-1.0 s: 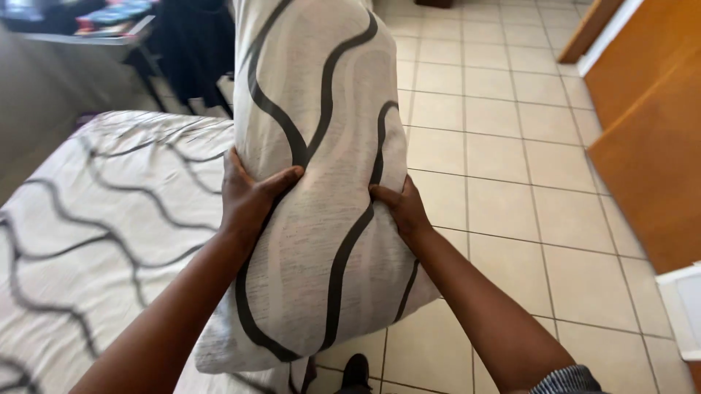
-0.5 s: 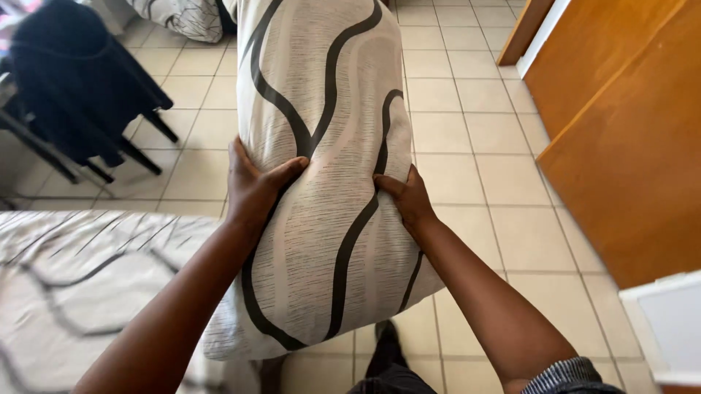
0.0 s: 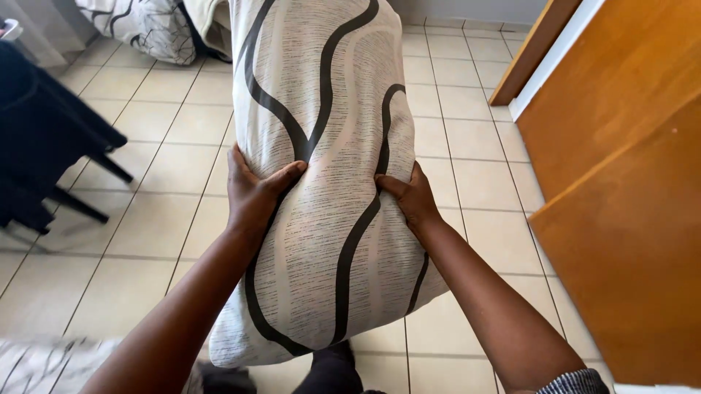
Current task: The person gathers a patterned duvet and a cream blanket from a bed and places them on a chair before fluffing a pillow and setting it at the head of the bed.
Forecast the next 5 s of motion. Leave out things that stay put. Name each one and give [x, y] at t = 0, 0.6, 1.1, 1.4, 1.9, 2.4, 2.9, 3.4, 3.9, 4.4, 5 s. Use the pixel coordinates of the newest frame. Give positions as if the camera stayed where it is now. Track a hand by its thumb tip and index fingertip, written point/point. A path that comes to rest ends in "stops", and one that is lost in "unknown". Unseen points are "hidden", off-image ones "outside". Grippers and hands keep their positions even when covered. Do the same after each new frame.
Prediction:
white pillow with dark wavy lines: [326, 175] [349, 112] [326, 101] [309, 105] [297, 93] [272, 62] [266, 46] [260, 39] [234, 41] [226, 55] [229, 47]
left hand: [306, 164]/[252, 141] [330, 96]/[284, 82] [307, 86]/[268, 79] [292, 90]/[250, 86] [282, 79]/[241, 84] [260, 52]/[221, 64] [255, 38]/[220, 48] [249, 34]/[218, 49] [235, 51]/[211, 80] [236, 66]/[205, 94] [227, 67]/[186, 75]
right hand: [377, 176]/[386, 160] [390, 120]/[402, 110] [366, 105]/[378, 95] [350, 109]/[358, 100] [330, 92]/[331, 88] [298, 64]/[294, 61] [283, 49]/[280, 49] [271, 38]/[265, 37] [245, 33]/[234, 28] [235, 60]/[219, 42] [220, 63]/[191, 39]

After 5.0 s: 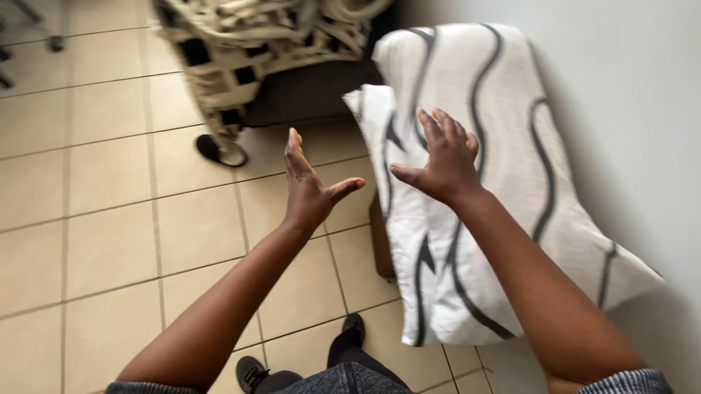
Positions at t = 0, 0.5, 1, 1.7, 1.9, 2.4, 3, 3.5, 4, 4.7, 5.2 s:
left hand: [362, 182]/[289, 130] [161, 273]/[27, 247] outside outside outside outside outside outside outside outside unknown
right hand: [392, 170]/[422, 113] [189, 256]/[180, 174] outside outside outside outside outside outside outside outside outside

